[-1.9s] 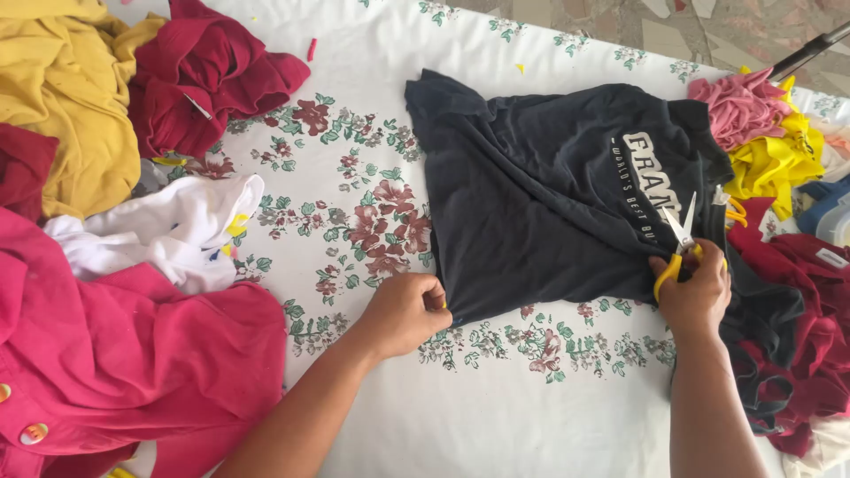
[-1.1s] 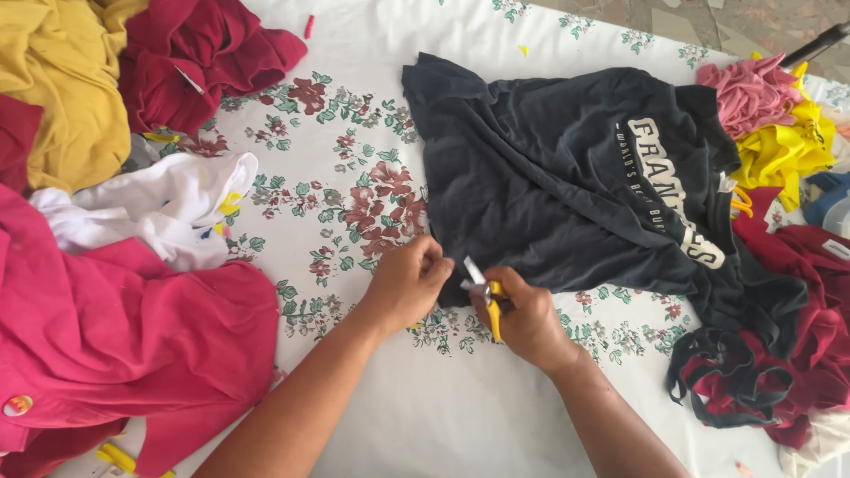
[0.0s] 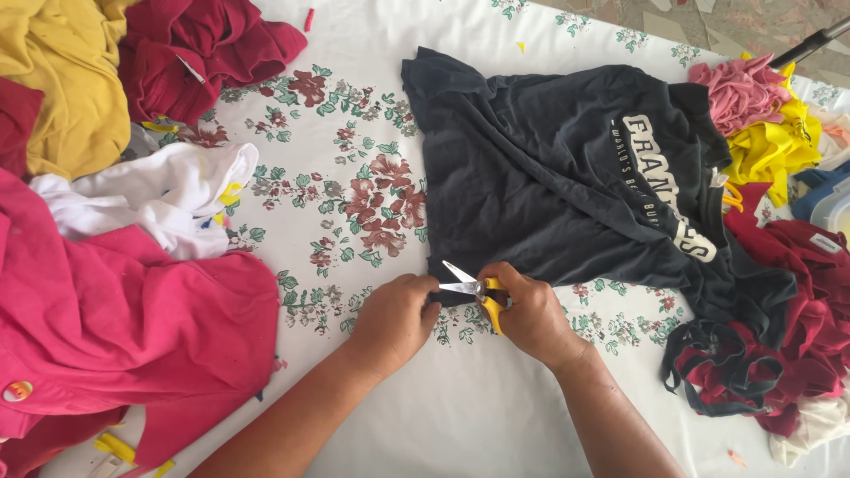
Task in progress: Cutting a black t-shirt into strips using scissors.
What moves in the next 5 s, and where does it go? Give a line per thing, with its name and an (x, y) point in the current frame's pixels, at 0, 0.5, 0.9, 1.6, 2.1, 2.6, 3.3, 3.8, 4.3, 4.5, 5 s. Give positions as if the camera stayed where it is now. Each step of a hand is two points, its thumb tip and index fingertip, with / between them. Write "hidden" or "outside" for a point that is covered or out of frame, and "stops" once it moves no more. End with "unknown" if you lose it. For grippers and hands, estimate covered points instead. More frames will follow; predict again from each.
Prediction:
yellow-handled scissors: (482, 291) (533, 300) (540, 298) (506, 310) (511, 321) (512, 325) (496, 345) (493, 347) (493, 351) (492, 353) (494, 362)
left hand: (433, 306)/(435, 292) (447, 279)/(451, 283) (468, 295)/(478, 293) (473, 305)/(468, 293) (481, 310)/(470, 294) (467, 312)/(471, 290) (486, 256)/(481, 222) (476, 293)/(468, 256) (475, 301)/(460, 249) (474, 301)/(463, 250) (472, 308)/(462, 255)
right hand: (486, 310)/(481, 279) (500, 305)/(512, 283) (499, 312)/(511, 285) (494, 320)/(500, 291) (508, 324)/(506, 296) (478, 358)/(499, 303) (476, 353)/(470, 369) (470, 363)/(471, 374) (468, 368)/(476, 384) (468, 369)/(479, 387) (468, 380)/(485, 399)

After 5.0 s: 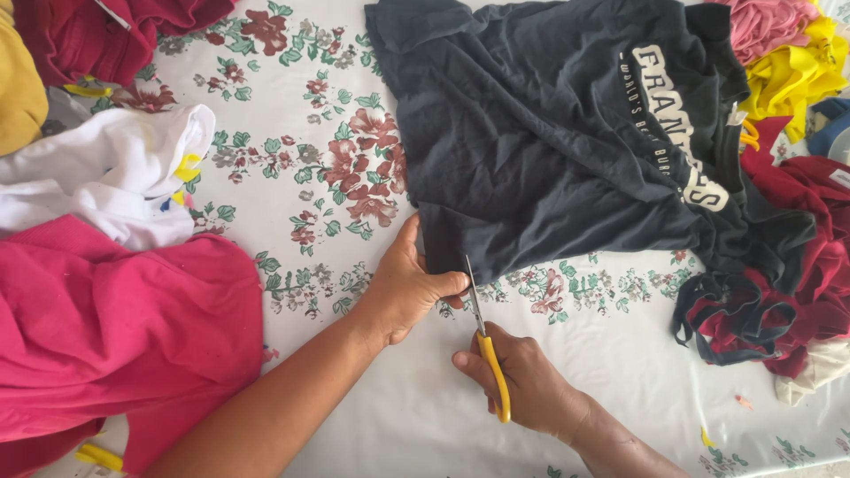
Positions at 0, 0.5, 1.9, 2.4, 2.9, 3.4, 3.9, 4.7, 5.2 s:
yellow-handled scissors: (483, 336) (493, 339) (497, 331) (496, 334) (496, 335) (496, 323) (500, 320) (499, 316) (499, 312)
left hand: (459, 282)/(445, 218) (469, 295)/(460, 236) (467, 279)/(473, 256) (467, 281)/(478, 252) (472, 285)/(476, 251) (476, 293)/(479, 255) (473, 266)/(482, 256) (466, 260)/(468, 242) (472, 269)/(476, 248)
right hand: (456, 357)/(474, 373) (468, 361)/(480, 373) (477, 351)/(487, 366) (473, 356)/(485, 371) (473, 356)/(483, 370) (475, 342)/(486, 359) (477, 342)/(490, 358) (476, 335)/(486, 354) (477, 333)/(488, 351)

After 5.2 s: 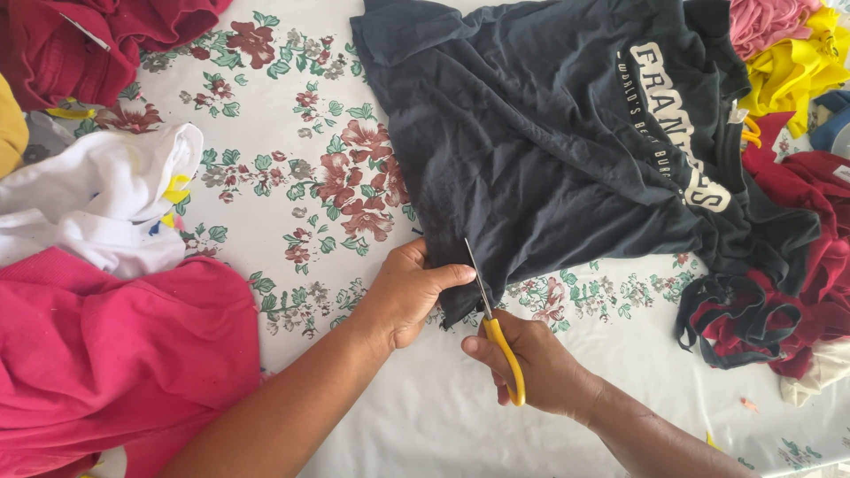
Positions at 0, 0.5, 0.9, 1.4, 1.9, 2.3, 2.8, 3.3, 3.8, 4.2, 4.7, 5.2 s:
yellow-handled scissors: (490, 320) (493, 316) (495, 306) (493, 296) (493, 289) (492, 281) (492, 266) (482, 257) (485, 257) (488, 259) (480, 251) (481, 255)
left hand: (462, 277)/(466, 255) (466, 284)/(470, 263) (471, 288)/(473, 273) (471, 291)/(478, 279) (488, 291)/(478, 279) (488, 292)/(479, 281) (496, 294)/(480, 288) (487, 299)/(478, 285) (451, 166)/(391, 135) (451, 187)/(454, 174) (465, 202)/(455, 179) (458, 213)/(449, 179)
right hand: (469, 342)/(480, 359) (471, 337)/(483, 354) (476, 326)/(494, 348) (474, 314)/(487, 338) (474, 303)/(486, 333) (471, 298)/(486, 327) (473, 280)/(484, 313) (461, 266)/(474, 299) (464, 276)/(469, 300) (469, 272)/(480, 305) (460, 269)/(463, 286) (458, 276)/(468, 293)

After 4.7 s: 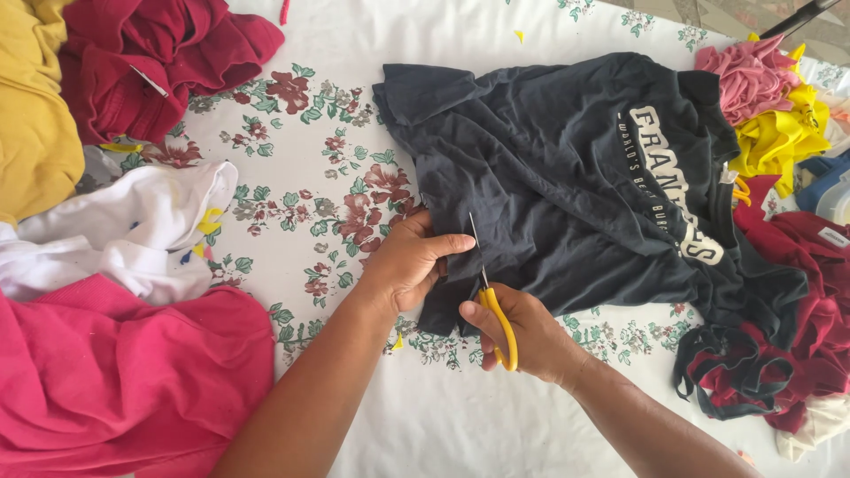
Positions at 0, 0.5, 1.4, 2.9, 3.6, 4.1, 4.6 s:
yellow-handled scissors: (487, 289) (488, 294) (485, 272) (476, 273) (472, 265) (472, 277) (468, 269)
left hand: (474, 243)/(464, 221) (467, 253)/(459, 222) (464, 263)/(459, 223) (456, 223)/(446, 198) (460, 242)/(447, 214) (436, 212)/(442, 195) (438, 214)/(441, 190)
right hand: (468, 306)/(471, 323) (466, 313)/(475, 330) (463, 288)/(471, 307) (453, 294)/(466, 309) (453, 284)/(466, 303) (455, 298)/(464, 315) (450, 286)/(460, 304)

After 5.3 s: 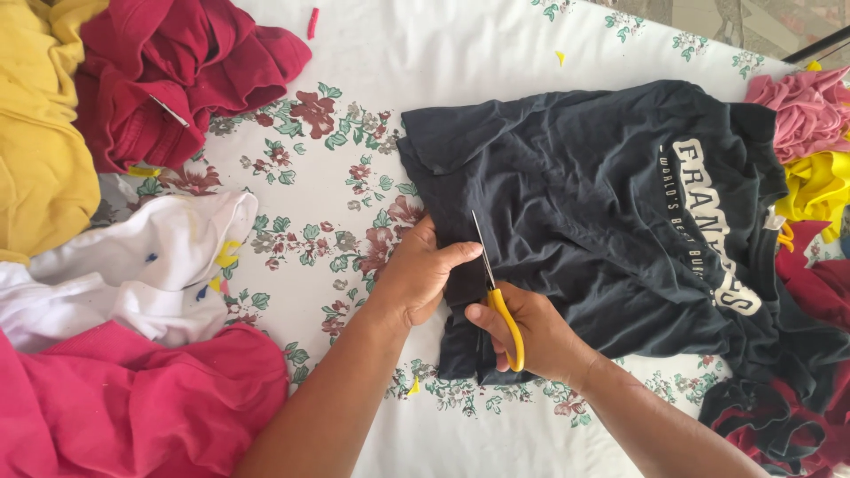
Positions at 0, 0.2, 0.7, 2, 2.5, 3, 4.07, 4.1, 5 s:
black printed t-shirt: (608, 230) (609, 229) (604, 234) (607, 237) (603, 238) (578, 236) (609, 241) (608, 240) (602, 244)
yellow-handled scissors: (494, 291) (494, 289) (489, 291) (560, 378) (599, 280) (575, 102) (520, 213) (519, 209) (525, 272)
left hand: (483, 250)/(472, 225) (485, 252)/(471, 224) (446, 206)/(427, 152) (394, 76)/(403, 78) (418, 112)/(392, 76) (388, 113)/(397, 91) (454, 300)/(449, 307) (457, 301)/(450, 311) (460, 267)/(451, 262)
right hand: (473, 312)/(482, 327) (472, 313)/(484, 330) (470, 309)/(481, 328) (545, 396)/(548, 411) (557, 309)/(575, 280) (566, 122)/(577, 102) (500, 226)/(528, 198) (499, 225)/(527, 197) (484, 300)/(504, 279)

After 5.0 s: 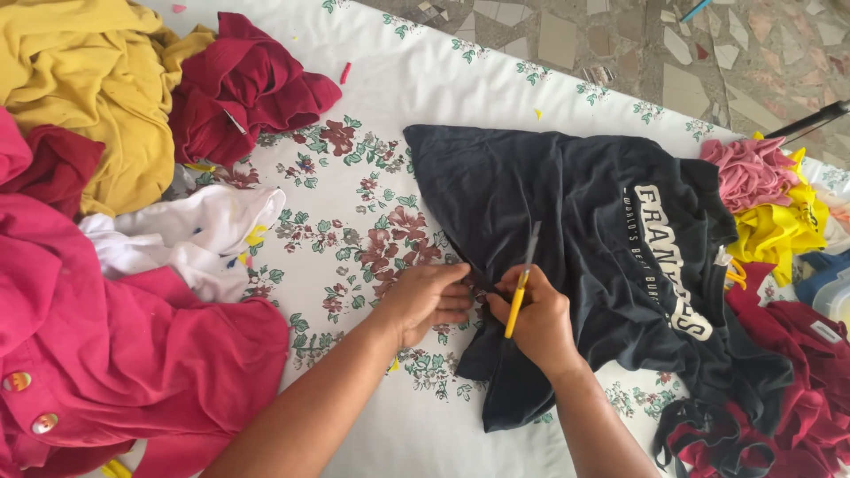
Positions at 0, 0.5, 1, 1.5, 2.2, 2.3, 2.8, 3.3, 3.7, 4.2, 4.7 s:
yellow-handled scissors: (523, 279) (545, 304) (546, 323) (504, 324) (491, 301) (492, 298) (497, 294) (492, 298) (492, 290) (488, 287) (488, 282)
left hand: (466, 267)/(461, 270) (482, 244)/(467, 251) (456, 260)/(463, 255) (447, 250)/(450, 257) (471, 278)/(461, 258) (475, 283)/(465, 258) (484, 296)/(465, 286) (488, 297)/(468, 298) (489, 304)/(463, 301) (473, 297)/(466, 298) (486, 301)/(471, 296)
right hand: (487, 302)/(506, 284) (502, 315)/(514, 301) (520, 350)/(526, 327) (491, 334)/(501, 356) (474, 311)/(484, 334) (476, 308)/(485, 332) (484, 300)/(488, 328) (475, 307)/(484, 332) (473, 297)/(485, 323) (470, 298)/(486, 317) (468, 294)/(485, 316)

